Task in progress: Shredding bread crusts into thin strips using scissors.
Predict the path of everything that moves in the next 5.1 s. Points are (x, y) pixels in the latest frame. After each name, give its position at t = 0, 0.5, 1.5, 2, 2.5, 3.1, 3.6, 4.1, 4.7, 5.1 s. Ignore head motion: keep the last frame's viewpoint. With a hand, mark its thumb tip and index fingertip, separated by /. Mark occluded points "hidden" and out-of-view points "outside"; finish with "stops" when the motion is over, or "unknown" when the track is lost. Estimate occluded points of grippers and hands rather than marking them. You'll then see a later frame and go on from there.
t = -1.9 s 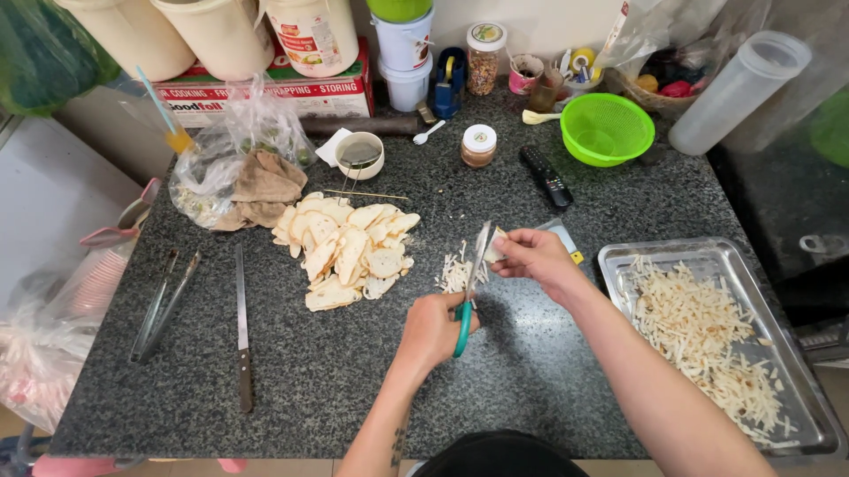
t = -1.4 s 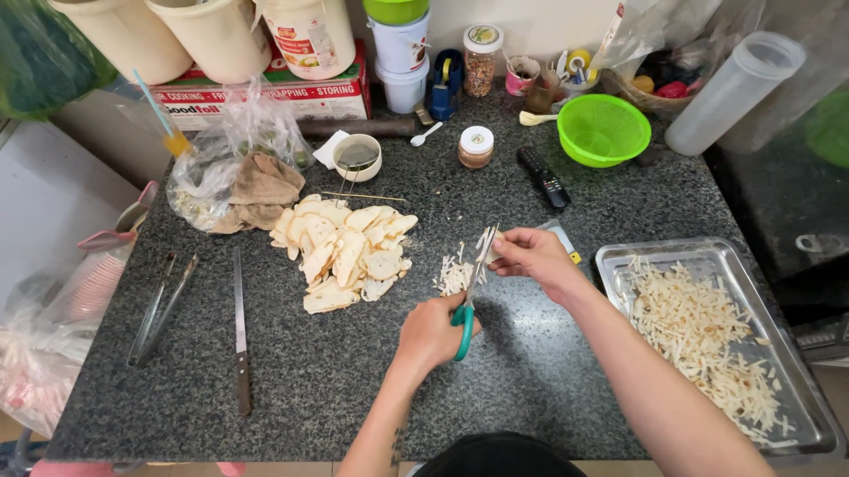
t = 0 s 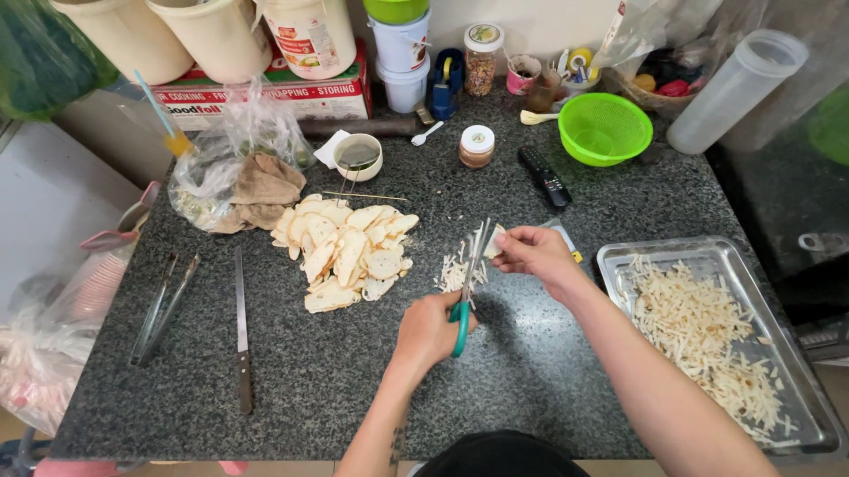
left hand: (475, 323)/(467, 297) (481, 324)/(472, 306) (478, 324)/(473, 303) (477, 328)/(471, 319) (473, 325)/(471, 320) (478, 323)/(476, 310) (478, 326)/(471, 305) (478, 324)/(471, 316) (476, 325)/(477, 306) (475, 325)/(476, 309)

